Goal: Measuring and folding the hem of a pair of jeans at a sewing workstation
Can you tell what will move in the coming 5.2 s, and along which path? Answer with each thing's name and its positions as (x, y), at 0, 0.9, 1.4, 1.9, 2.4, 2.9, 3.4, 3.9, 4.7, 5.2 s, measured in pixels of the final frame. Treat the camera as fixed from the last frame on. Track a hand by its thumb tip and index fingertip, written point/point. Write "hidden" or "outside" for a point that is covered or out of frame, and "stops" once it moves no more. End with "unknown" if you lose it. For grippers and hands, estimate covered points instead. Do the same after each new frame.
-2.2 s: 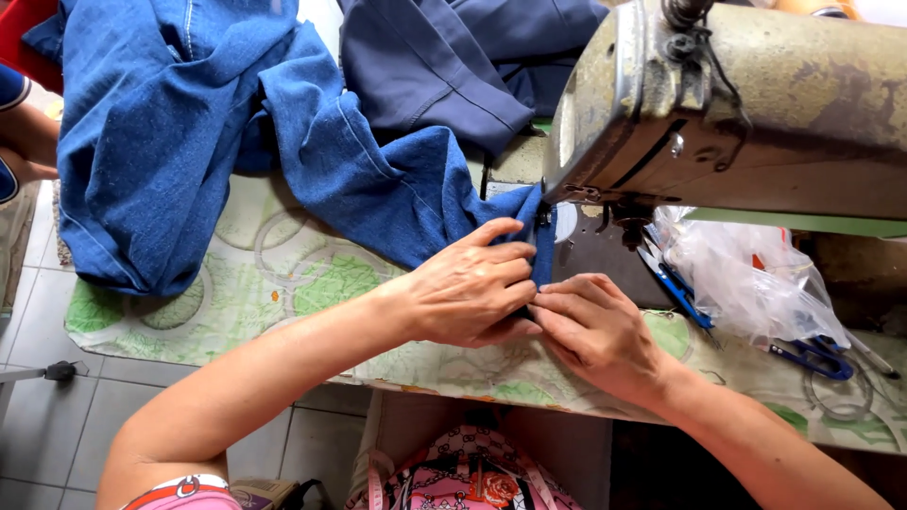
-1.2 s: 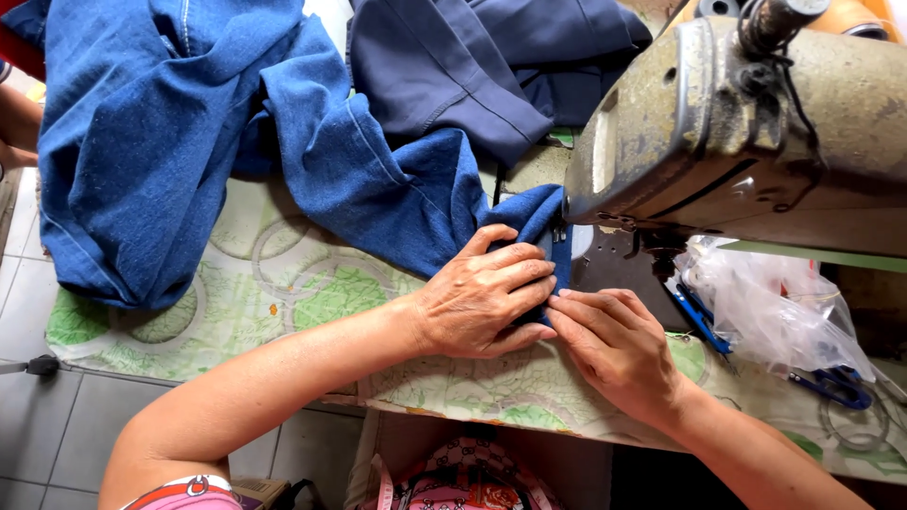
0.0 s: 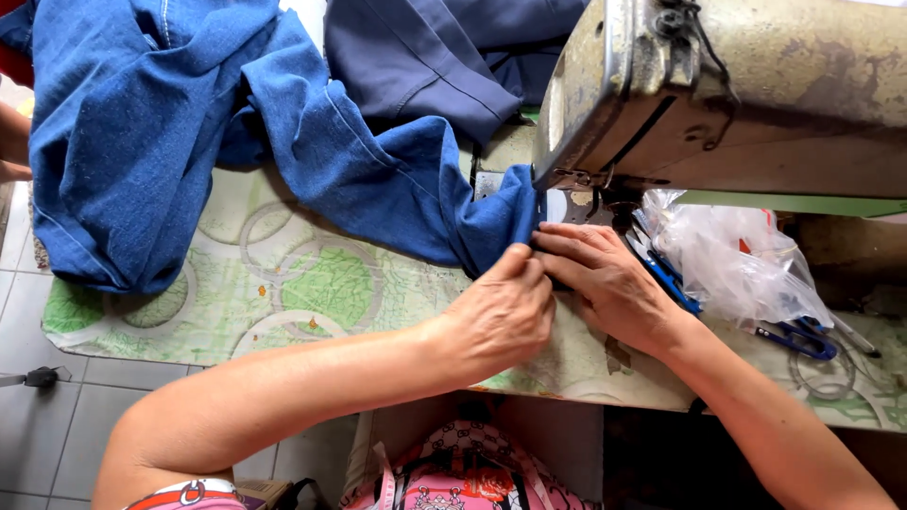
left hand: (542, 297)/(542, 291) (522, 286)/(520, 272) (523, 276)/(528, 263) (523, 246)/(527, 232) (500, 168)/(506, 134) (491, 300)/(480, 300) (526, 292)/(539, 271) (512, 277)/(499, 281) (496, 224)/(479, 230) (486, 241)/(485, 239)
right hand: (572, 271)/(535, 264) (574, 293)/(538, 282) (575, 283)/(538, 269) (575, 255)/(537, 239) (585, 236)/(545, 227) (501, 298)/(516, 255) (533, 317)/(527, 312) (562, 263)/(545, 248) (523, 243)/(515, 226) (524, 236)/(517, 227)

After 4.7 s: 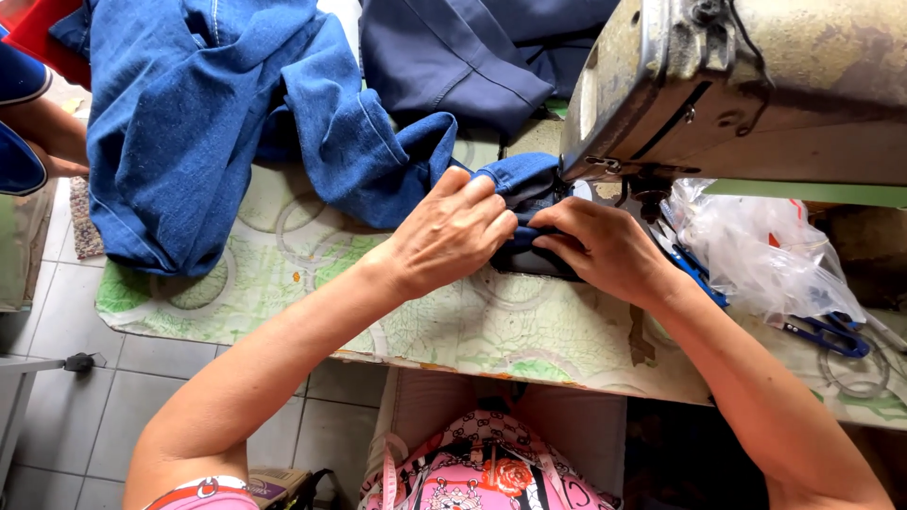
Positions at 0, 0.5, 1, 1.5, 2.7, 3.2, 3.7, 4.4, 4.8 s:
left hand: (514, 218)/(497, 224) (503, 235)/(502, 233) (524, 237)/(511, 211) (529, 229)/(501, 217) (510, 226)/(503, 227) (534, 268)/(532, 275) (560, 293)/(543, 279) (544, 246)/(534, 234) (563, 289)/(535, 267)
right hand: (540, 238)/(532, 221) (540, 231)/(534, 222) (540, 239)/(540, 228) (538, 236)/(532, 227) (533, 231)/(528, 225) (546, 254)/(537, 257) (560, 285)/(556, 284) (554, 282)/(555, 279) (569, 288)/(549, 288)

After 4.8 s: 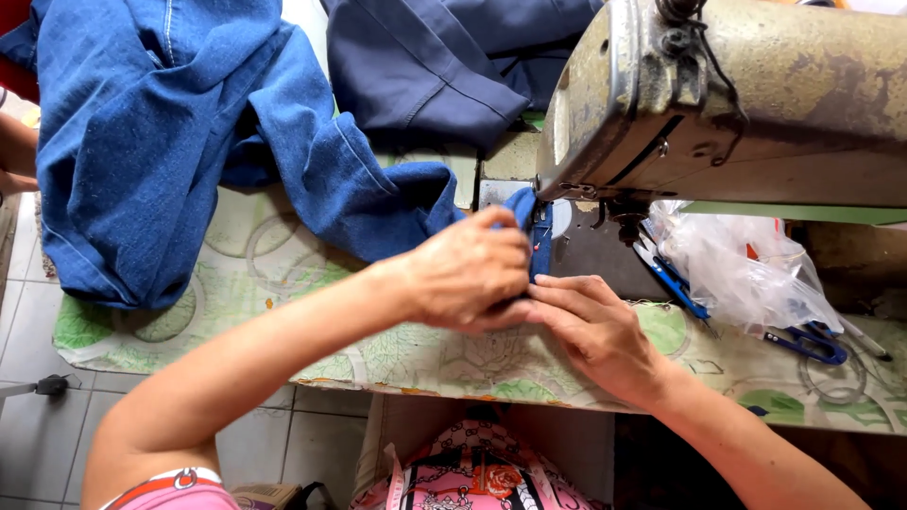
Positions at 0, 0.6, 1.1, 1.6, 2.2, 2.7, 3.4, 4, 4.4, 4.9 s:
blue denim jeans: (291, 130) (287, 139) (281, 145) (278, 146) (281, 139) (283, 142) (282, 126) stops
small sewing pin: (537, 245) (537, 245) (524, 249) (605, 291) outside hidden hidden hidden hidden hidden
left hand: (538, 315)/(510, 291) (540, 331)/(529, 288) (538, 334)/(515, 300) (536, 332)/(525, 293) (537, 332)/(527, 295) (538, 327)/(520, 293) (533, 307)/(524, 272) (538, 293)/(531, 260) (545, 288)/(535, 251) (546, 283)/(535, 246)
right hand: (545, 313)/(525, 312) (556, 286)/(538, 275) (532, 267)/(539, 262) (622, 297)/(618, 291) outside (784, 278)/(767, 274) (573, 253)/(535, 228) (574, 251)/(542, 221) stops

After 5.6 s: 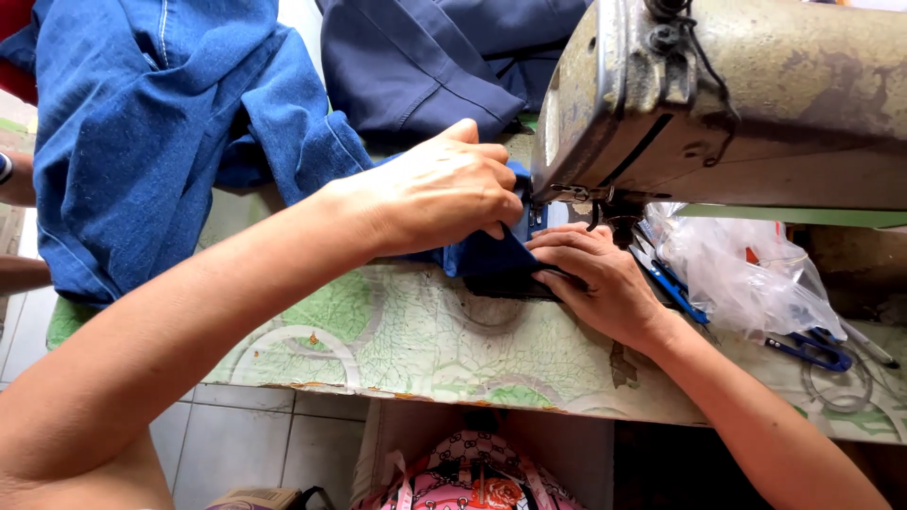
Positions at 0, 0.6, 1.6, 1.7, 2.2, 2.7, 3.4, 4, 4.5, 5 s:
left hand: (506, 237)/(495, 231) (543, 323)/(523, 312) (528, 295)/(530, 258) (530, 291)/(531, 255) (538, 265)/(532, 237) (511, 240)/(506, 222) (544, 312)/(539, 317) (536, 315)/(524, 273) (528, 312)/(527, 273) (536, 284)/(531, 248)
right hand: (535, 269)/(525, 258) (556, 277)/(536, 272) (539, 313)/(532, 297) (540, 310)/(532, 294) (551, 279)/(532, 268) (568, 261)/(535, 255) (580, 258)/(534, 253) (563, 310)/(539, 309) (559, 313)/(536, 308) (569, 281)/(538, 278)

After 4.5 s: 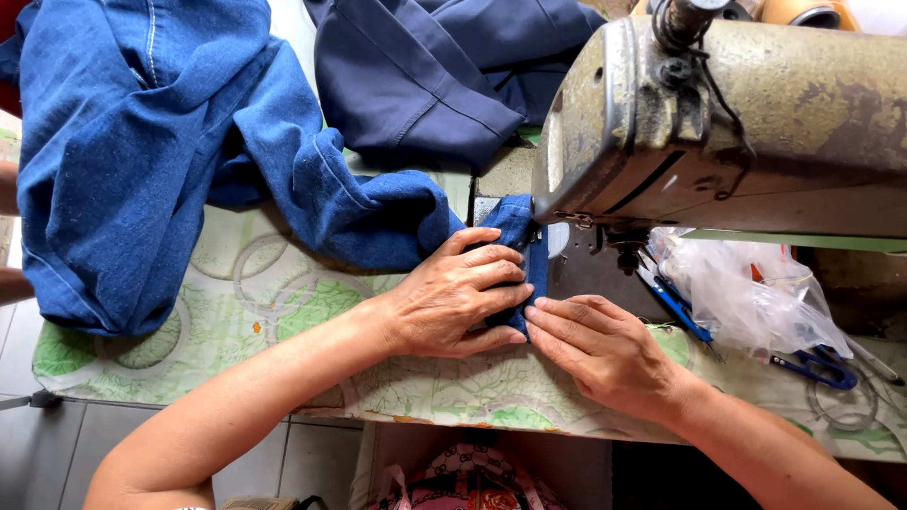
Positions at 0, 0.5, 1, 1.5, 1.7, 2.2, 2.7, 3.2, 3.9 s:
left hand: (525, 338)/(524, 297) (533, 309)/(528, 271) (516, 273)/(519, 254) (531, 325)/(528, 330) (524, 320)/(526, 326) (512, 315)/(511, 306) (514, 292)/(520, 288) (520, 270)/(521, 264) (522, 247)/(521, 243)
right hand: (557, 340)/(534, 334) (567, 307)/(535, 303) (566, 286)/(533, 282) (571, 293)/(528, 289) (572, 314)/(531, 307) (562, 326)/(530, 310) (564, 302)/(532, 288) (570, 290)/(538, 273) (570, 273)/(540, 246)

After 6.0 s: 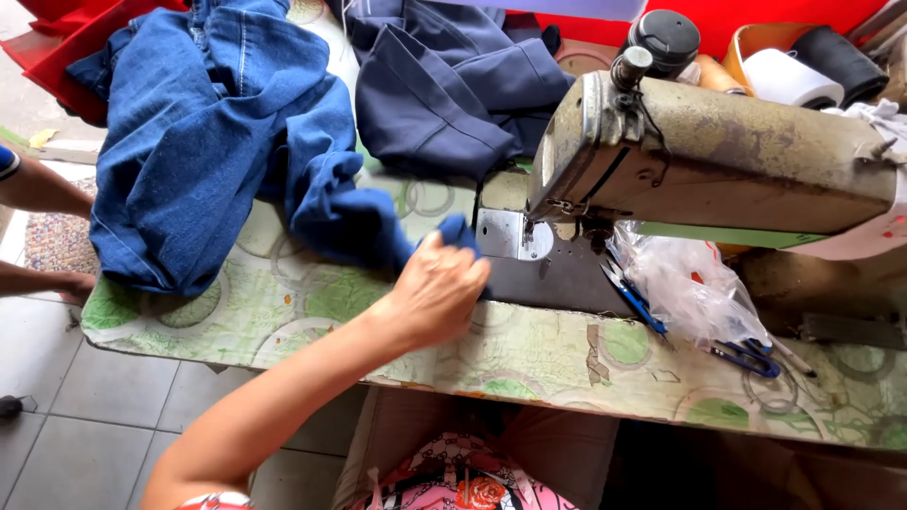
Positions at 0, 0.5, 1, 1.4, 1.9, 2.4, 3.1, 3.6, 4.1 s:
blue denim jeans: (283, 135) (256, 152) (250, 152) (252, 151) (253, 154) (250, 155) (248, 159) (243, 164) (239, 192)
blue thread snips: (633, 297) (633, 297) (618, 282) (531, 348) (500, 337) (486, 338) (492, 355) (491, 350) (435, 376)
left hand: (475, 289)/(473, 283) (428, 286)/(419, 260) (419, 301)/(425, 286) (437, 315)/(448, 301) (437, 319)/(447, 303) (438, 320)/(450, 308) (443, 362)/(444, 369) (430, 384)/(429, 386) (354, 393)/(350, 384)

